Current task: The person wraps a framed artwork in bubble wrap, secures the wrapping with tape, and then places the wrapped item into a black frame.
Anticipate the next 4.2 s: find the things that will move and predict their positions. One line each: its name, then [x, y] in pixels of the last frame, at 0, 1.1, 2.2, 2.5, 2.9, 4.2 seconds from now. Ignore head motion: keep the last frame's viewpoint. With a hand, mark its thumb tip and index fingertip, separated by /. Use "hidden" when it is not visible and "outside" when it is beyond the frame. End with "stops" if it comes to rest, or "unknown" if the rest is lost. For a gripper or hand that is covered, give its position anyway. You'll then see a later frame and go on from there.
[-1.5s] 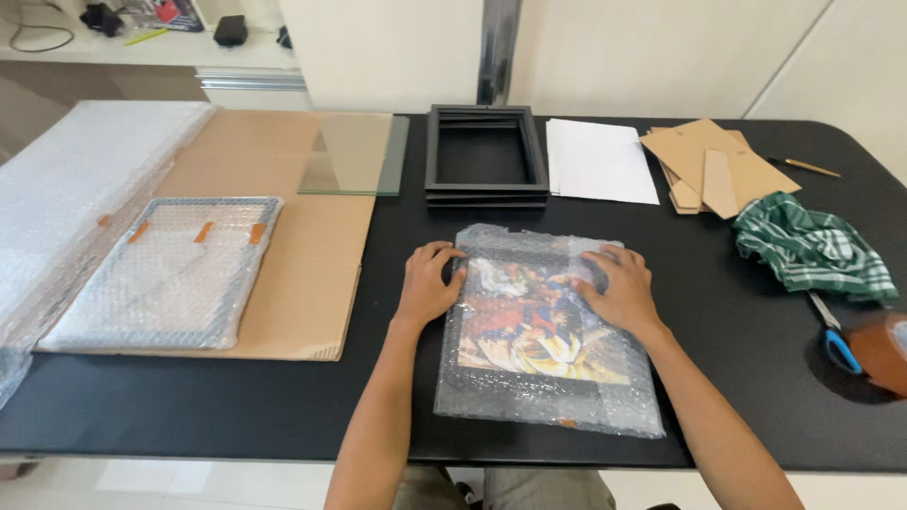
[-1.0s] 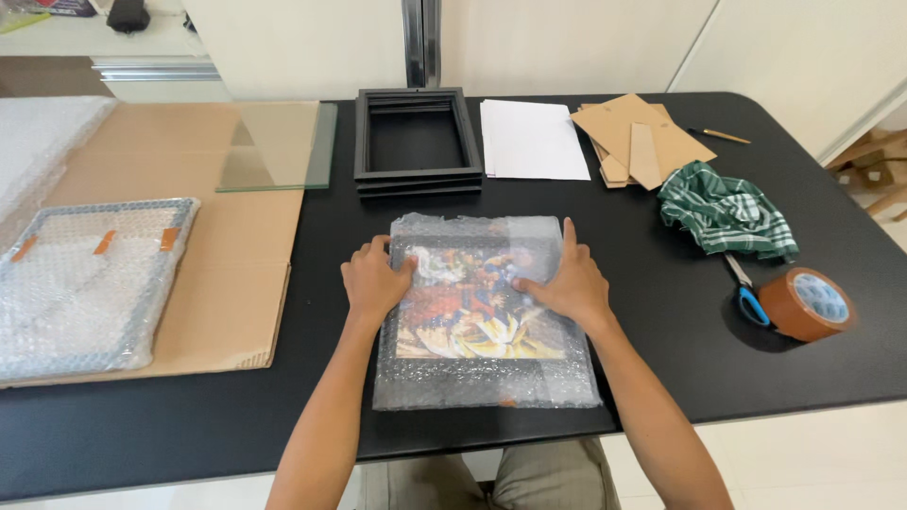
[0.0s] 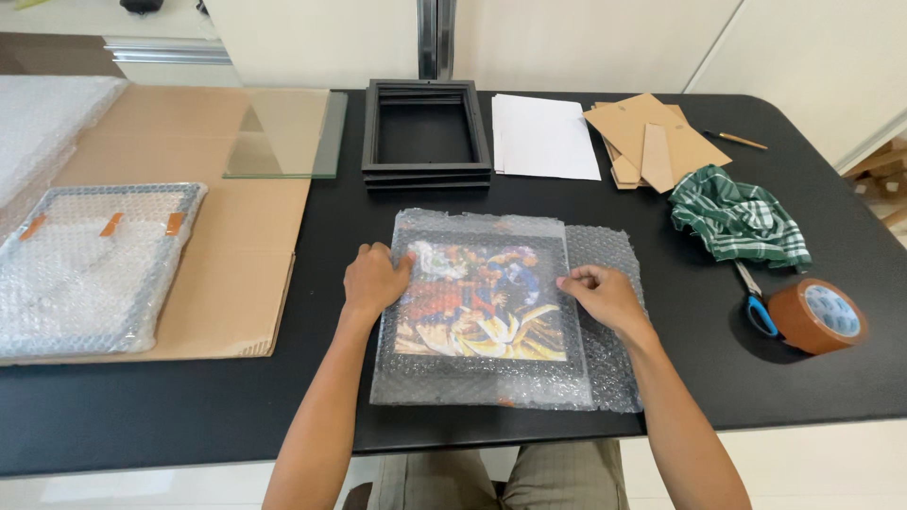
left hand: [411, 264]/[391, 264] [482, 284]/[457, 239] [575, 276]/[576, 269] [579, 255]/[586, 247] [471, 227]/[473, 220] [661, 322]/[665, 317]
right hand: [560, 286]/[570, 283] [554, 280]/[572, 254] [603, 207]/[600, 197] [567, 197]/[565, 179] [567, 191]/[565, 178] [803, 317]/[817, 307]

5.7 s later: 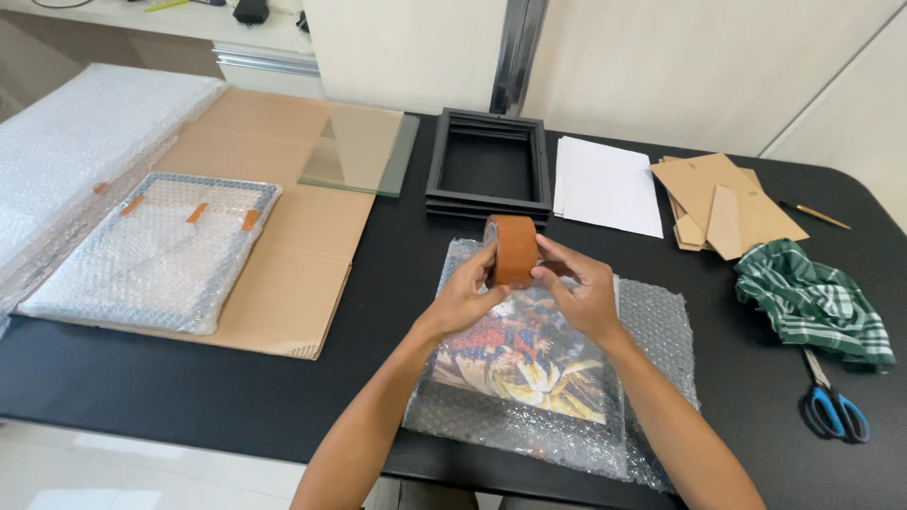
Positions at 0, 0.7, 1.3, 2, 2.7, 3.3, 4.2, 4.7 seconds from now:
left hand: [513, 289]/[517, 229] [520, 287]/[510, 228] [515, 275]/[503, 232] [526, 287]/[522, 269] [526, 291]/[520, 271] [526, 291]/[518, 277] [533, 299]/[524, 278] [533, 302]/[525, 280]
right hand: [534, 270]/[540, 235] [530, 273]/[541, 230] [513, 282]/[522, 255] [534, 268]/[545, 264] [532, 268]/[541, 257] [531, 274]/[535, 274] [548, 270]/[541, 273] [549, 275]/[545, 273]

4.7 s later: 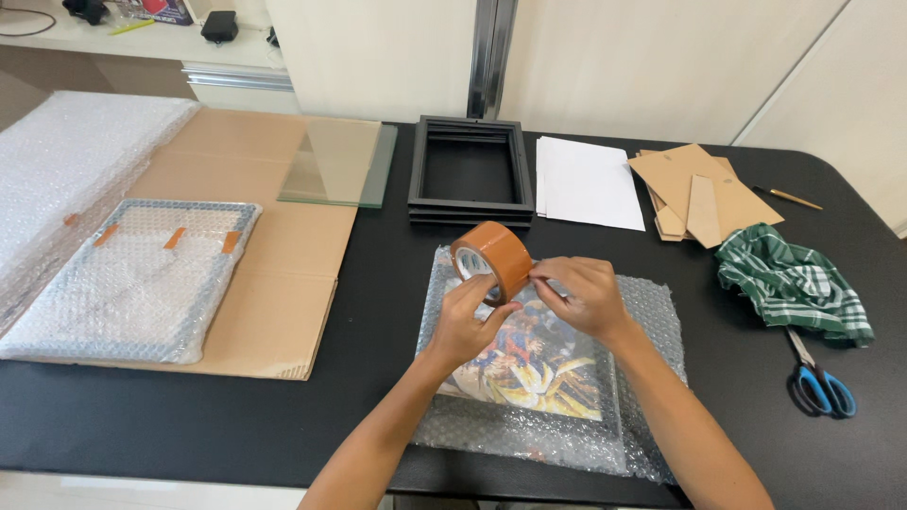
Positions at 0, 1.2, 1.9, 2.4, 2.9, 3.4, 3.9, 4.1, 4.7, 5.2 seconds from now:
brown tape roll: [490, 261] [495, 268] [505, 293] [509, 297] [576, 310] [687, 339] [728, 367] [722, 366] [666, 359] [660, 361]
blue-handled scissors: [815, 377] [815, 377] [815, 377] [815, 377] [815, 377] [815, 377] [814, 373] [821, 380] [766, 380] [732, 362]
left hand: [520, 303]/[511, 282] [516, 298]/[510, 280] [518, 292]/[512, 260] [518, 290]/[514, 263] [586, 276]/[586, 276] [697, 300]/[697, 307] [746, 332]/[746, 338] [740, 330]/[738, 335] [686, 322]/[684, 325] [676, 324]/[679, 327]
right hand: [534, 275]/[529, 274] [523, 272]/[525, 274] [517, 272]/[519, 275] [522, 269]/[525, 275] [592, 278]/[591, 277] [749, 336]/[750, 331] [810, 396]/[841, 395] [820, 405]/[843, 417] [782, 416]/[778, 390] [745, 389]/[740, 366]

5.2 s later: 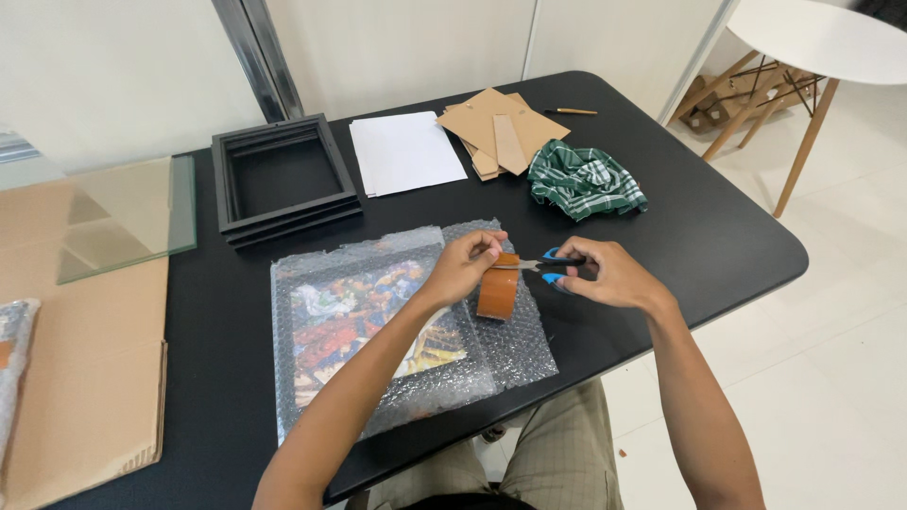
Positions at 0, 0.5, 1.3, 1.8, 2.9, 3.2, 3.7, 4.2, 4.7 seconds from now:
bubble wrap sheet: [404, 336] [404, 336] [404, 336] [404, 336] [404, 336] [403, 335] [390, 335] [371, 334] [372, 336]
brown tape roll: [497, 289] [498, 289] [495, 290] [493, 291] [537, 213] [543, 213] [562, 215] stops
blue-handled scissors: [544, 266] [547, 267] [544, 258] [526, 268] stops
small strip of brown tape: hidden hidden [501, 242] [515, 234] [501, 198] [505, 198] [530, 194] [454, 214] [474, 200]
left hand: [497, 253]/[501, 254] [495, 246]/[500, 250] [500, 280]/[495, 237] [503, 286]/[472, 218] [532, 321]/[529, 292] [521, 313]/[522, 295] [503, 297]/[493, 292] [433, 317]/[433, 295] [431, 331]/[429, 331]
right hand: [563, 284]/[555, 267] [566, 281]/[560, 275] [558, 269]/[564, 257] [528, 233]/[530, 231] [517, 229]/[504, 196] [520, 230]/[513, 197] [537, 231]/[538, 197] [455, 255]/[461, 217] [456, 237]/[485, 206]

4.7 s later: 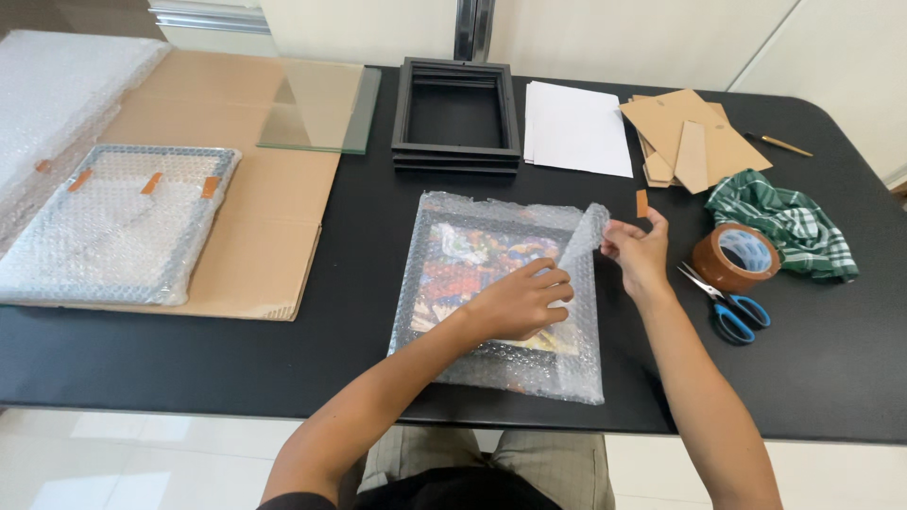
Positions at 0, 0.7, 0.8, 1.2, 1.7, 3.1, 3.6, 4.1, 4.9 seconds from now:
black framed colorful artwork: [496, 288] [496, 288] [496, 288] [497, 285] [497, 285] [495, 268] [514, 239] [487, 265] [486, 271]
bubble wrap sheet: [500, 296] [534, 298] [536, 298] [523, 298] [519, 296] [508, 272] [520, 235] [504, 274] [508, 282]
small strip of brown tape: [642, 203] [674, 196] [680, 194] [605, 210] [603, 213] [617, 209] [609, 207] [602, 206] [597, 205]
left hand: [553, 314]/[554, 314] [467, 254]/[469, 225] [449, 245]/[443, 212] [421, 239]/[403, 224] [424, 247]/[410, 240] [424, 233]/[409, 212] [428, 212]/[419, 185] [420, 235]/[401, 220] [569, 355]/[572, 323]
right hand: [606, 233]/[648, 213] [671, 229]/[682, 198] [672, 222]/[687, 198] [591, 252]/[609, 216] [579, 255]/[612, 218] [579, 227]/[619, 215] [607, 198]/[651, 168] [550, 223]/[602, 207] [569, 238]/[604, 209]

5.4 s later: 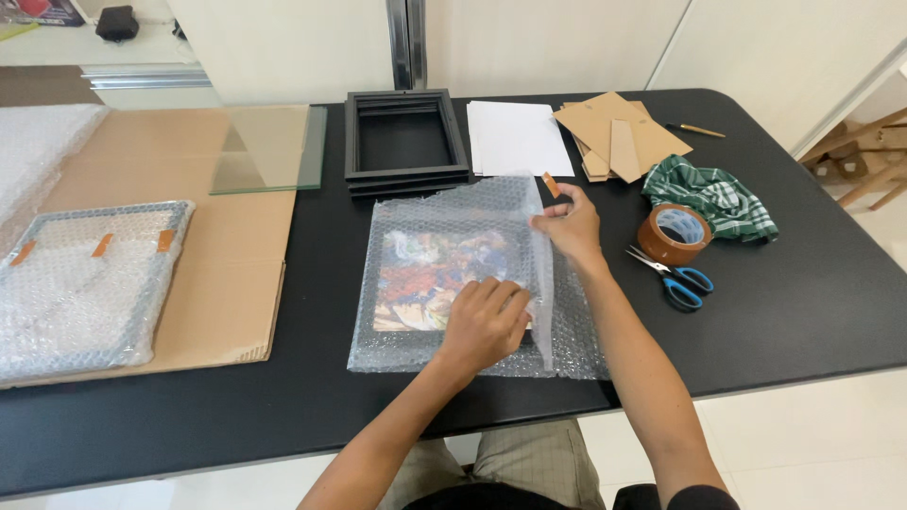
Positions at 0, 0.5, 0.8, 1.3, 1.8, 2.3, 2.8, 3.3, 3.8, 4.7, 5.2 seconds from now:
bubble wrap sheet: [475, 279] [407, 275] [374, 288] [387, 297] [392, 291] [388, 292] [386, 294] [383, 293] [389, 283] stops
small strip of brown tape: [550, 184] [428, 171] [286, 193] [292, 213] [290, 206] [286, 199] [298, 191] [311, 182] [326, 173] [466, 214] hidden
left hand: [526, 306]/[527, 298] [288, 289]/[293, 292] [179, 316]/[162, 320] [260, 275]/[251, 235] [291, 255]/[283, 239] [289, 256]/[278, 239] [291, 254]/[274, 212] [295, 253]/[286, 214] [293, 212]/[257, 172] [452, 235]/[457, 219] [455, 248]/[461, 222]
right hand: [533, 222]/[558, 189] [410, 212]/[441, 176] [334, 216]/[349, 185] [311, 217]/[310, 209] [300, 212]/[303, 213] [298, 194]/[302, 196] [291, 193]/[295, 188] [298, 202]/[302, 193] [339, 173]/[340, 176] [484, 220]/[483, 223] [482, 241]/[481, 235]

